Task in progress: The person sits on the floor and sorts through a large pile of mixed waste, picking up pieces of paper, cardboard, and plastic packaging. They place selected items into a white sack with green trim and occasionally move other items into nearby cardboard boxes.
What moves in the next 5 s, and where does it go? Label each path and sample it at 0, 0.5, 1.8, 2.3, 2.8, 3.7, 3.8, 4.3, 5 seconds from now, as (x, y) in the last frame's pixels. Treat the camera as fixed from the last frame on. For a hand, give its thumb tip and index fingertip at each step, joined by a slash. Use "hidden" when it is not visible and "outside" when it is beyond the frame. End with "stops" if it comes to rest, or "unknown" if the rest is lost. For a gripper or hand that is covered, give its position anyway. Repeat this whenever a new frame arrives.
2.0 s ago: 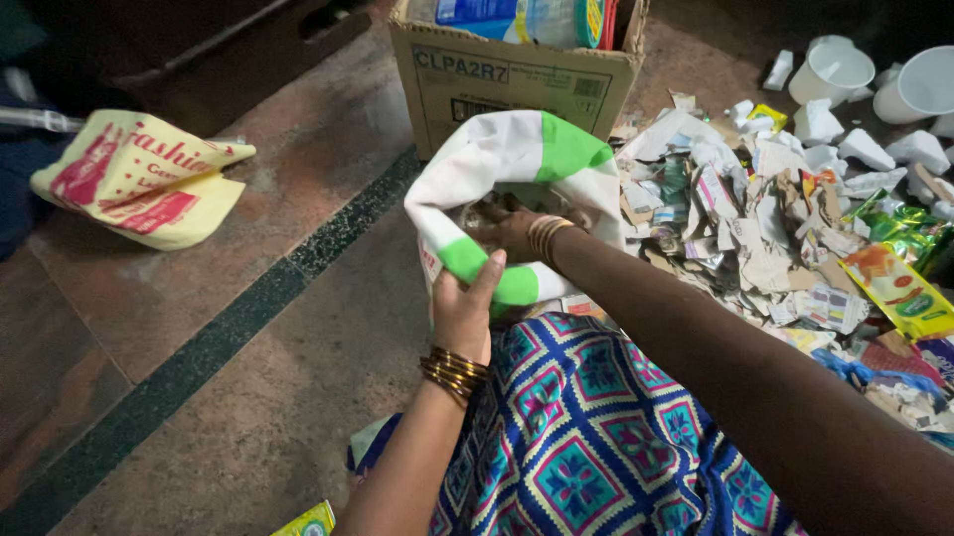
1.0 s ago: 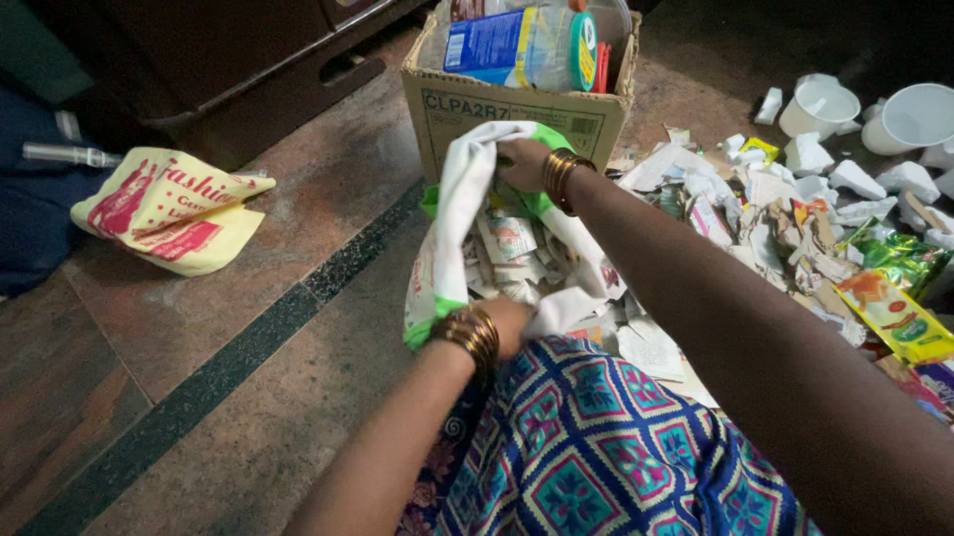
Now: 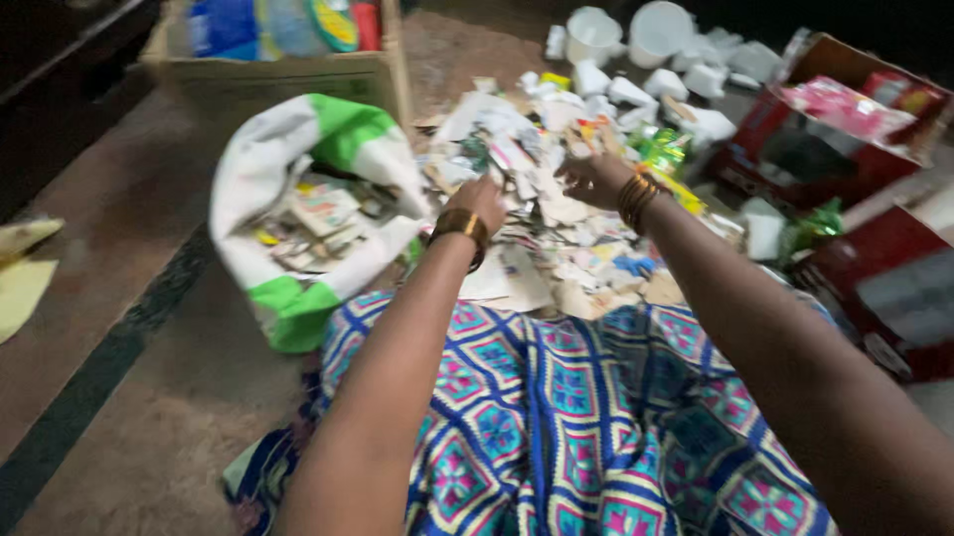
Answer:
handful of torn newspaper scraps: hidden hidden (590, 202) (550, 226) (557, 228) (355, 185) (325, 199) (328, 208) (334, 223)
small bunch of white paper scraps: hidden hidden (508, 213) (511, 222) (499, 192) (332, 216) (308, 213) hidden hidden
left hand: (498, 200)/(490, 192) (485, 239)/(490, 210) (503, 237)/(489, 194) (506, 246)/(499, 212) (497, 203)/(482, 194) (309, 213)/(301, 202) (296, 204)/(274, 192) (291, 206)/(278, 188) (519, 212)/(516, 194)
right hand: (567, 192)/(558, 177) (598, 212)/(597, 201) (601, 211)/(588, 186) (553, 239)/(549, 204) (567, 228)/(567, 219) (376, 186)/(379, 174) (340, 195)/(346, 184) (337, 283)/(316, 266) (595, 211)/(594, 180)

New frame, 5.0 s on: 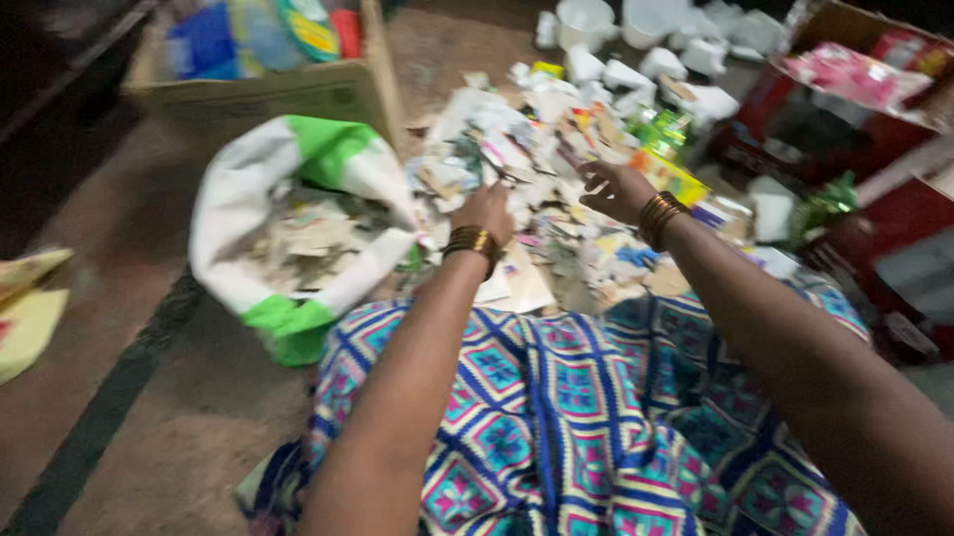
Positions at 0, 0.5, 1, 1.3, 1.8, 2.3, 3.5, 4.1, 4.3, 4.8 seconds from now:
bunch of printed paper scraps: hidden hidden (543, 195) (565, 185) (535, 222) (553, 224) (549, 188) (303, 239) stops
small torn paper scrap: hidden hidden hidden hidden (500, 227) (497, 204) (402, 131) hidden hidden hidden
left hand: (505, 210)/(501, 191) (508, 241)/(491, 195) (529, 208)/(534, 193) (501, 261)/(488, 213) (488, 241)/(482, 222) (491, 204)/(488, 195) (422, 162)/(411, 145) (243, 211)/(230, 200) (269, 210)/(261, 196) (502, 247)/(485, 212)
right hand: (584, 202)/(581, 169) (570, 204)/(563, 195) (543, 216)/(540, 194) (576, 194)/(579, 184) (554, 235)/(546, 217) (564, 242)/(565, 231) (561, 205)/(568, 190) (351, 205)/(354, 180) (397, 198)/(394, 182) (627, 202)/(624, 200)

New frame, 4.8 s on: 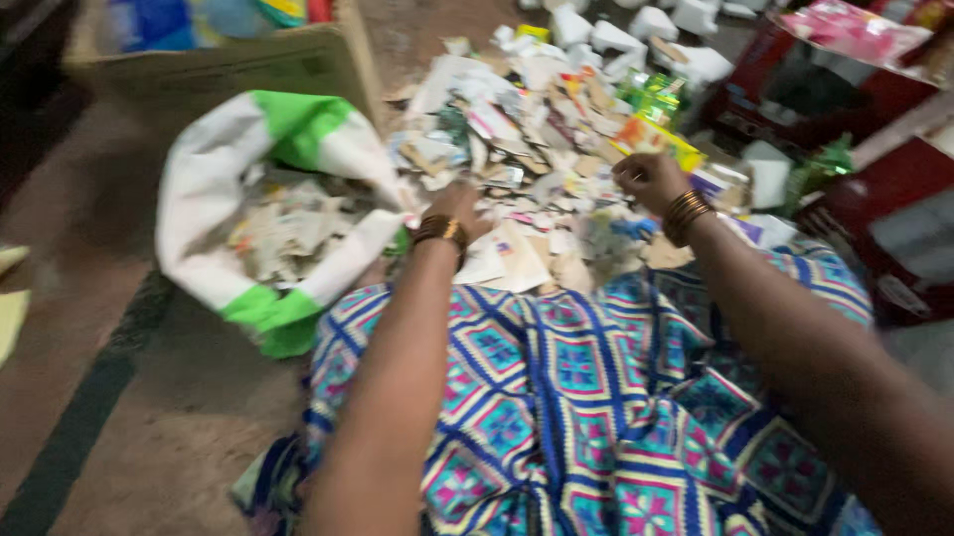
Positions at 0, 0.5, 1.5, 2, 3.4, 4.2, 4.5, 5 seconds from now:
white sack with green trim: (280, 220) (280, 220) (280, 220) (280, 220) (290, 220) (243, 205) (257, 219) (276, 213)
grey newspaper piece: (480, 264) (480, 264) (459, 149) (450, 154) hidden hidden hidden hidden
newspaper piece with diamond logos: (519, 261) (519, 261) (500, 249) (591, 161) (271, 62) (275, 203) (275, 231) (303, 208)
left hand: (494, 227)/(476, 192) (488, 253)/(468, 205) (422, 132)/(412, 138) (458, 190)/(433, 137) (218, 290)/(191, 326) (205, 271)/(165, 254) (210, 284)/(160, 259) (454, 146)/(425, 111)
right hand: (619, 178)/(616, 175) (536, 247)/(531, 237) (508, 252)/(515, 204) (604, 161)/(611, 131) (314, 94)/(305, 67) (296, 213)/(281, 210) (307, 210)/(262, 216) (525, 127)/(509, 129)

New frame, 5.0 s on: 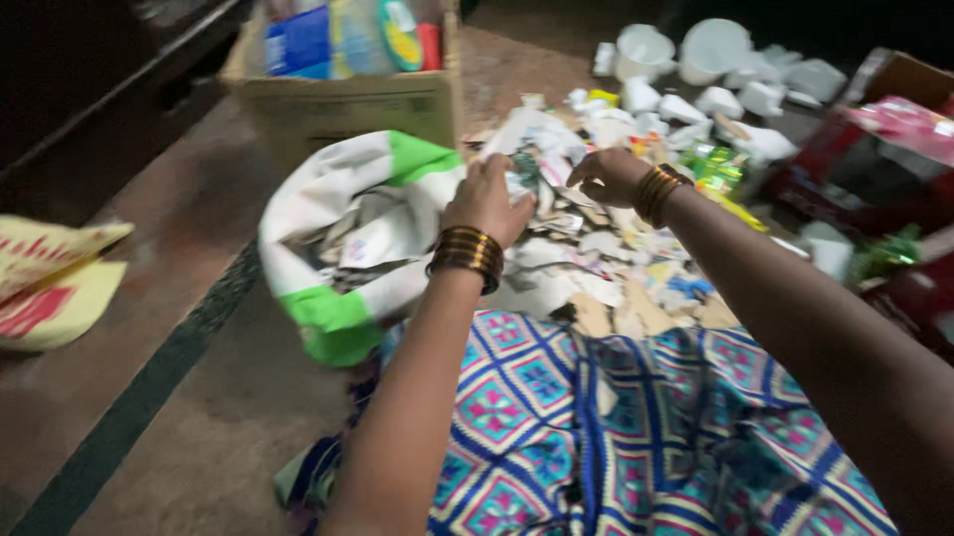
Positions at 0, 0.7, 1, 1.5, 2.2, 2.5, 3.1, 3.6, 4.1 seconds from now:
newspaper strip with pink patch: hidden (578, 266) (569, 250) (577, 218) (582, 252) (624, 230) (666, 212) (660, 251) (633, 231)
large crumpled newspaper sheet: (537, 286) (537, 286) (537, 286) (537, 286) (537, 286) (554, 281) (538, 218) (555, 211) (562, 214)
left hand: (528, 198)/(506, 164) (551, 279)/(555, 249) (552, 243)/(551, 241) (546, 212)/(545, 207) (568, 272)/(562, 252) (544, 301)/(528, 248) (516, 201)/(491, 188) (541, 234)/(499, 186) (563, 245)/(507, 188)
right hand: (588, 187)/(572, 186) (616, 255)/(614, 239) (586, 256)/(581, 246) (606, 238)/(610, 213) (589, 241)/(592, 231) (650, 196)/(652, 190) (726, 161)/(728, 157) (653, 200)/(648, 201) (629, 256)/(652, 200)

